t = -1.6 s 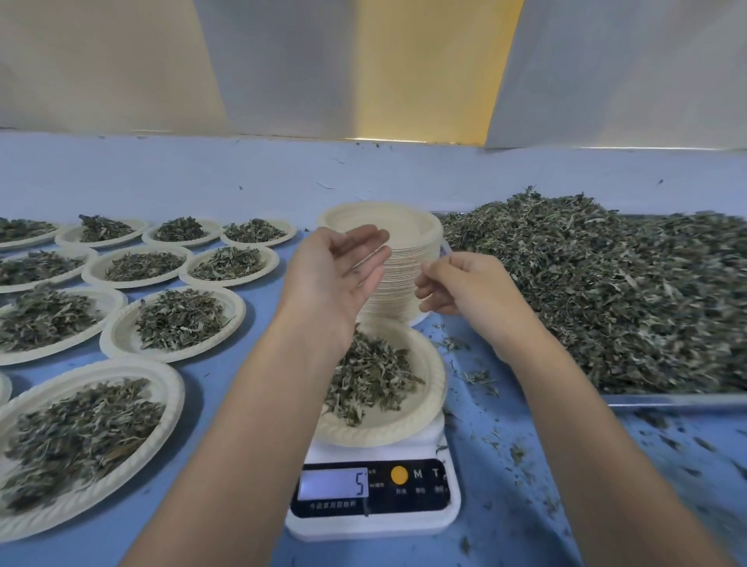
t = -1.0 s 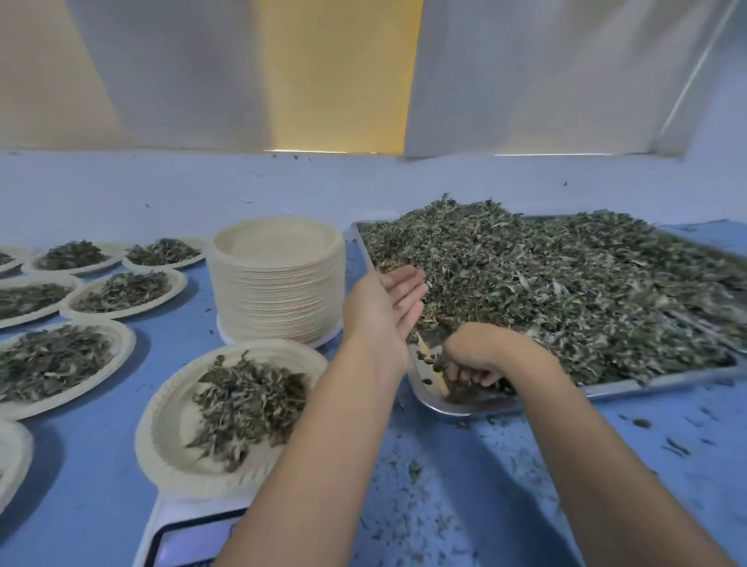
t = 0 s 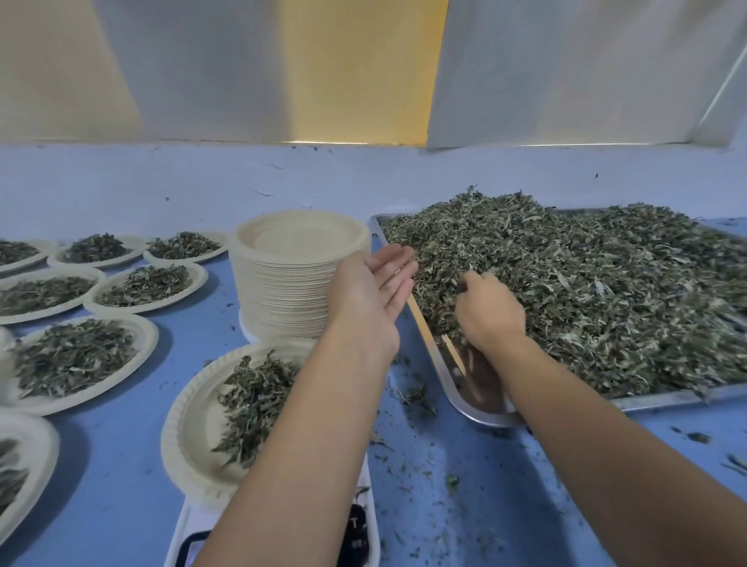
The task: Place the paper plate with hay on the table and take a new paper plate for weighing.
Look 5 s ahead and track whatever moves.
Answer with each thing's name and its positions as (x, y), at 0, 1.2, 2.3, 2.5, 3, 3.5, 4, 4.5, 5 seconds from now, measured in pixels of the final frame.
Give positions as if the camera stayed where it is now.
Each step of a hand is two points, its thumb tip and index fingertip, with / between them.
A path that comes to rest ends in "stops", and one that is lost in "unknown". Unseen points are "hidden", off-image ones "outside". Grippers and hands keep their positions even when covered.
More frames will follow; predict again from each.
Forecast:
small handful of hay: hidden hidden (447, 274) (405, 236) (258, 283) (270, 334) (269, 378) hidden hidden
left hand: (382, 267)/(407, 247) (375, 270)/(402, 249) (373, 287)/(393, 288) (344, 262)/(372, 267) (199, 251)/(236, 250) (181, 254)/(219, 244) (181, 257)/(223, 246) (198, 263)/(239, 253) (209, 267)/(249, 256)
right hand: (469, 286)/(464, 276) (441, 323)/(415, 292) (449, 265)/(449, 261) (415, 231)/(408, 228) (261, 288)/(258, 271) (275, 339)/(257, 319) (239, 331)/(238, 338) (271, 329)/(261, 326) (243, 373)/(245, 348)

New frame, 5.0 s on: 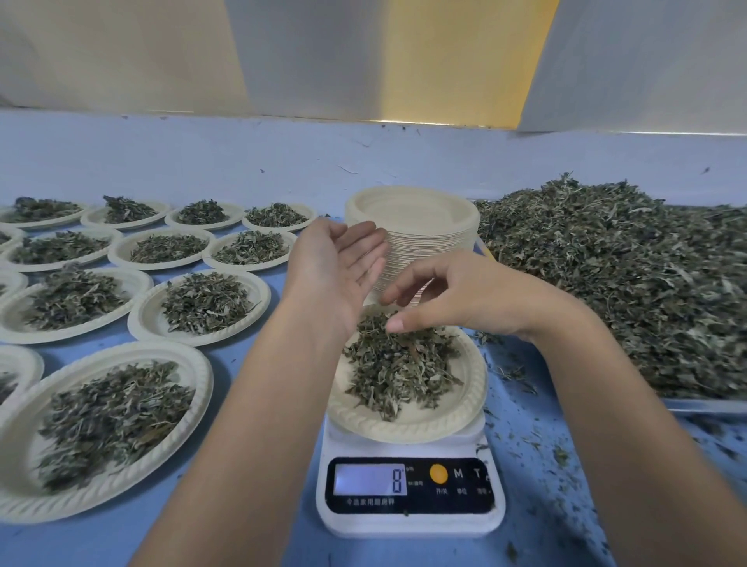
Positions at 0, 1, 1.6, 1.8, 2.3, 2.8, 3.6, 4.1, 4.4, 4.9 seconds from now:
small clump of hay: hidden (385, 261) (341, 269) (340, 270) (340, 272) (340, 277) (372, 270) (364, 272) (331, 270) (337, 267)
tuft of hay: hidden hidden hidden hidden (377, 333) (390, 312) (396, 294) (392, 296) (396, 286) (393, 336)
left hand: (348, 230)/(382, 222) (377, 230)/(417, 228) (332, 240)/(356, 233) (331, 241)/(355, 235) (333, 246)/(357, 237) (333, 249)/(355, 242) (362, 209)/(412, 242) (356, 233)/(390, 244) (314, 235)/(331, 243) (328, 235)/(342, 239)
right hand: (382, 327)/(378, 306) (385, 263)/(379, 243) (391, 269)/(387, 273) (375, 294)/(376, 290) (363, 347)/(356, 318) (381, 302)/(377, 288) (376, 263)/(371, 248) (373, 264)/(375, 250) (382, 262)/(385, 252) (375, 266)/(380, 272)

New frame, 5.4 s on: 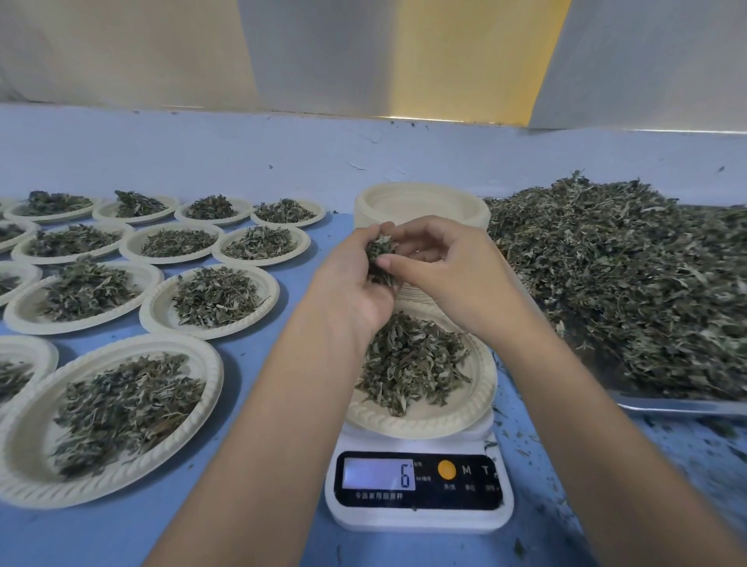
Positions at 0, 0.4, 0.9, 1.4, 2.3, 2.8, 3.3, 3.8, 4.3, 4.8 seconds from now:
small clump of hay: (379, 260) (383, 263) (371, 263) (361, 267) (359, 269) (368, 270) (380, 264) (353, 270) stops
left hand: (386, 226)/(399, 225) (386, 236)/(405, 230) (371, 237)/(383, 234) (360, 238)/(375, 234) (358, 240)/(373, 237) (372, 240)/(383, 235) (390, 236)/(408, 229) (350, 243)/(368, 237) stops
right hand: (374, 259)/(380, 233) (386, 255)/(389, 244) (394, 243)/(399, 233) (407, 260)/(408, 252) (400, 283)/(402, 286) (387, 263)/(383, 248) (386, 260)/(392, 250) (404, 278)/(402, 267) (402, 303)/(403, 294) (404, 265)/(398, 258)

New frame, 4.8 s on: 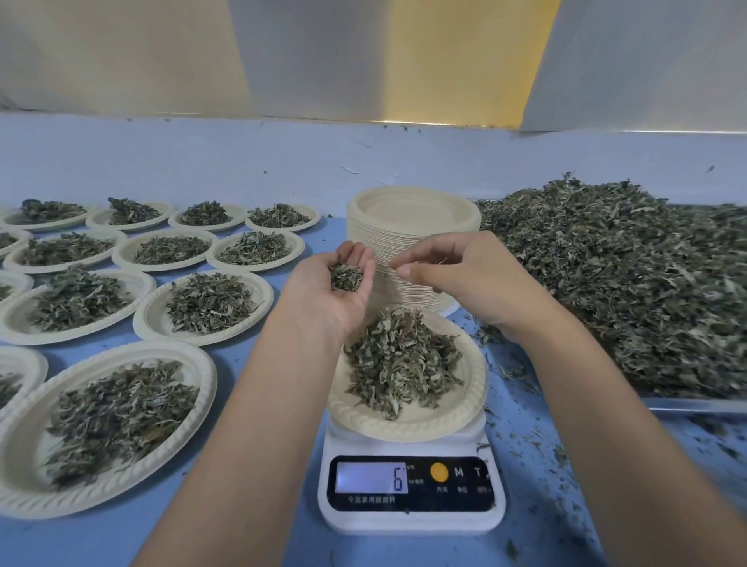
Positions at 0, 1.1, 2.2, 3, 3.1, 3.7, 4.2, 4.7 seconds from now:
paper plate with hay: (403, 373) (403, 373) (403, 373) (403, 373) (403, 373) (403, 373) (400, 370) (340, 315)
small clump of hay: (345, 276) (362, 270) (497, 262) (568, 298) (562, 286) hidden hidden hidden
left hand: (346, 251)/(362, 243) (371, 244)/(384, 237) (498, 236)/(518, 228) (558, 239)/(568, 266) (556, 237)/(563, 266) (422, 216)/(452, 212) (324, 302)/(341, 291) (295, 279)/(311, 270)
right hand: (395, 269)/(388, 262) (371, 260)/(376, 251) (501, 239)/(498, 228) (578, 281)/(553, 269) (576, 278)/(556, 262) (489, 280)/(465, 273) (465, 298)/(442, 288) (411, 253)/(388, 237)

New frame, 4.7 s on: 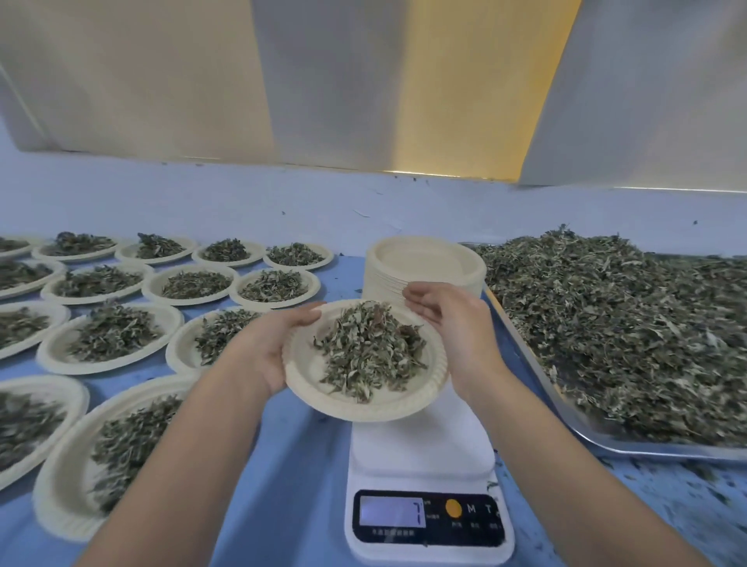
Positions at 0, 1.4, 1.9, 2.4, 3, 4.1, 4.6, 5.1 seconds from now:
paper plate with hay: (365, 358) hidden hidden (244, 258) stops
empty paper plate: (425, 262) (425, 262) (425, 262) (425, 262) (425, 262) (425, 254) (398, 239) (430, 269)
right hand: (425, 302)/(405, 287) (310, 255)/(308, 258) (303, 259)/(299, 259) (294, 260)/(288, 256) (393, 248)/(380, 250) (421, 270)/(404, 259) (395, 294)/(381, 278) (496, 259)/(496, 240)

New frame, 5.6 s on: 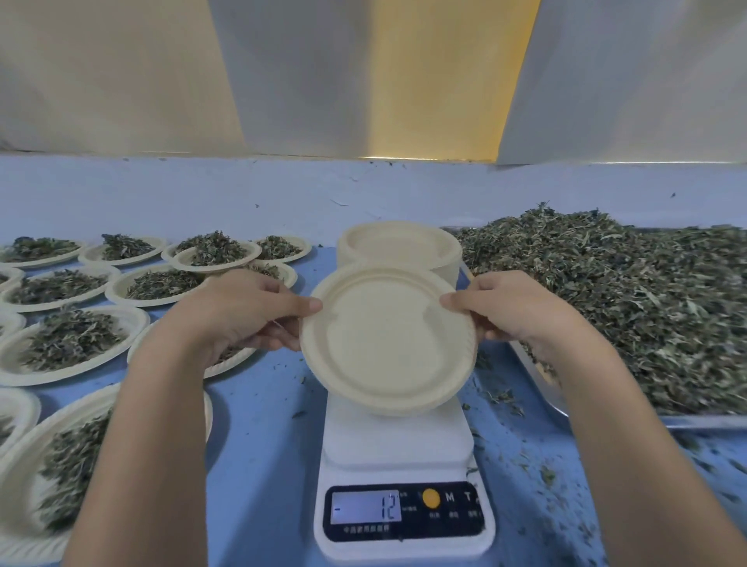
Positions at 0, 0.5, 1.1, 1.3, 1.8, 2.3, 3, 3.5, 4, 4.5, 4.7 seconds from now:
empty paper plate: (389, 338) (387, 396) stops
large handful of hay: hidden hidden hidden hidden hidden hidden hidden hidden (522, 312) (541, 301) (536, 285)
left hand: (323, 305)/(303, 316) (327, 369)/(310, 387) (330, 289)/(325, 309) (423, 289)/(428, 310) (501, 250)/(509, 273) (500, 255)/(510, 275) (508, 265)/(518, 284) (513, 271)/(527, 288) (495, 282)/(515, 287) (507, 275)/(502, 295) (504, 269)/(516, 287)
right hand: (440, 297)/(469, 309) (430, 362)/(452, 375) (450, 322)/(462, 350) (496, 307)/(500, 329) (496, 300)/(503, 265) (505, 307)/(507, 311) (496, 312)/(492, 304) (504, 325)/(504, 321) (530, 307)/(526, 303) (561, 273)/(561, 273) (560, 254)/(549, 258)

